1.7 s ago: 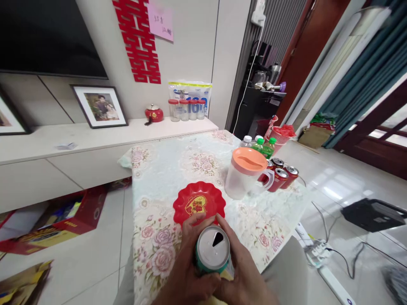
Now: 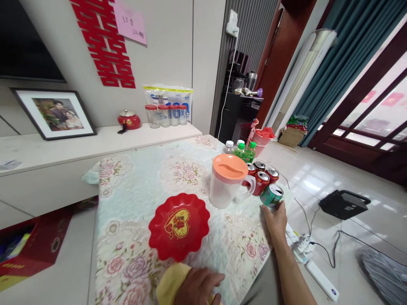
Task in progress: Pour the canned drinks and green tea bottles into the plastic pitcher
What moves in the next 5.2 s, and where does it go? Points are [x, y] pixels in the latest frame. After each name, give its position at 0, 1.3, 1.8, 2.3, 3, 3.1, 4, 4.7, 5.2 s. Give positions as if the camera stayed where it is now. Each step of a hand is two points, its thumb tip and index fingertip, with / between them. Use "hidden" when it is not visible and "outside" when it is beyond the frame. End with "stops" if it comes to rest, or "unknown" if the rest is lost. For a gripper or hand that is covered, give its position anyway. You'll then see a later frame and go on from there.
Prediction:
orange pitcher lid: [230, 167] [230, 167] [230, 167] [230, 167] [230, 167] [230, 167] [226, 169] [176, 264] [166, 230]
right hand: [268, 200]/[273, 198] [198, 261]/[213, 226] [198, 261]/[209, 228] [194, 262]/[206, 227] [239, 201]/[238, 192] [243, 173]/[242, 170] [231, 167]/[240, 170] [203, 246]/[210, 245] [179, 226]/[184, 214]

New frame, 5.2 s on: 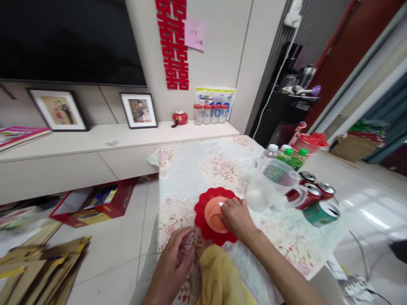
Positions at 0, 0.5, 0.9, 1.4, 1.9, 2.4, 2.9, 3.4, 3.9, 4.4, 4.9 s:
teal drink can: [321, 213] [321, 213] [329, 210] [319, 230] [277, 221] [233, 193] [250, 191] [279, 187] [277, 189] [280, 193] [293, 201]
orange pitcher lid: [218, 214] [247, 208] stops
clear plastic pitcher: [270, 186] [270, 186] [270, 186] [270, 186] [270, 186] [276, 199] [277, 219] [276, 220] stops
left hand: [191, 245]/[195, 231] [210, 238]/[212, 222] [239, 229]/[242, 215] [272, 276]/[272, 221] [272, 252]/[263, 209] [247, 211]/[229, 188] [259, 214]/[243, 183] [260, 208]/[273, 185] [260, 203]/[268, 187] [251, 196]/[266, 185] [253, 199]/[274, 192]
right hand: [218, 214]/[222, 206] [334, 227]/[341, 225] [320, 208]/[326, 205] [296, 242]/[305, 224] [305, 210]/[311, 194] [312, 213]/[299, 210] [319, 239]/[312, 255] [311, 239]/[298, 242] [308, 238]/[295, 236] [310, 239]/[298, 245] [310, 240]/[299, 245]

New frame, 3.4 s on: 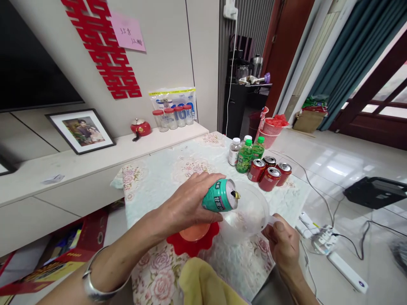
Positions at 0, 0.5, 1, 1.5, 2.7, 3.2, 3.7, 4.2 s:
teal drink can: [220, 196] [222, 195] [228, 197] [239, 202] [244, 206] [249, 207] [253, 207] [250, 209]
left hand: [219, 213]/[228, 186] [219, 209]/[225, 189] [210, 203]/[223, 188] [212, 205]/[231, 192] [222, 201]/[233, 197] [228, 198]/[238, 197] [227, 198]/[242, 197] [235, 200]/[242, 199]

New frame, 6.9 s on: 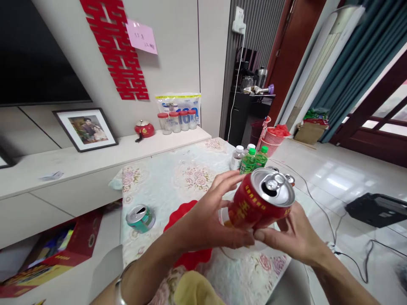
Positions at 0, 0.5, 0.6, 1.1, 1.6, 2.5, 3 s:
red drink can: [261, 200] [233, 195] [227, 189] [224, 194] [230, 198] [238, 195] [246, 199]
left hand: [257, 252]/[248, 178] [239, 225]/[237, 180] [233, 214]/[230, 174] [204, 197]/[229, 177] [210, 190]/[232, 182] [225, 185]/[242, 186] [238, 187]/[251, 189]
right hand: [250, 232]/[249, 208] [270, 220]/[264, 197] [281, 223]/[277, 204] [288, 239]/[283, 225] [286, 239]/[279, 227] [287, 239]/[277, 237] [287, 239]/[276, 237]

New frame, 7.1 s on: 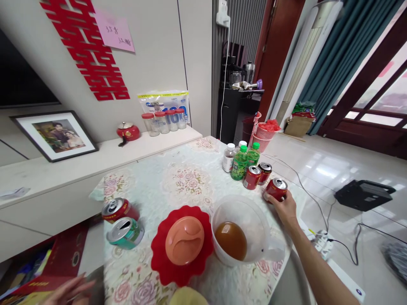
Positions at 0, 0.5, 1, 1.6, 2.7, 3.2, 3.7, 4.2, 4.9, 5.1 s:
red drink can: [275, 191] [301, 200] [209, 252] [193, 233] [217, 217] [218, 217] [223, 217] [230, 218] [237, 221] [238, 221]
right hand: [273, 188]/[275, 186] [283, 217]/[295, 197] [204, 287]/[226, 223] [270, 285]/[274, 249] [270, 247]/[263, 238] stops

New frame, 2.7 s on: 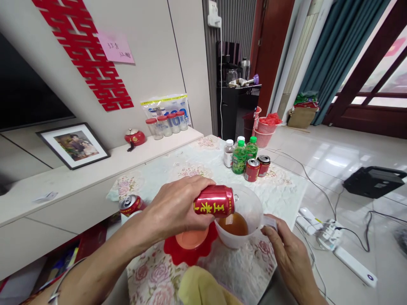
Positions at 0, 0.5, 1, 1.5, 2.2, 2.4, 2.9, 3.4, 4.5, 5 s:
red drink can: [214, 202] [216, 202] [220, 201] [226, 201] [232, 204] [232, 204] [235, 205] [237, 207] [157, 175] [161, 198]
left hand: [209, 213]/[216, 193] [207, 211]/[215, 196] [211, 211]/[211, 199] [218, 211]/[212, 198] [221, 216]/[216, 202] [222, 215]/[219, 201] [225, 217]/[223, 204] [226, 218]/[223, 204] [162, 185]/[157, 157] [161, 206]/[164, 182]

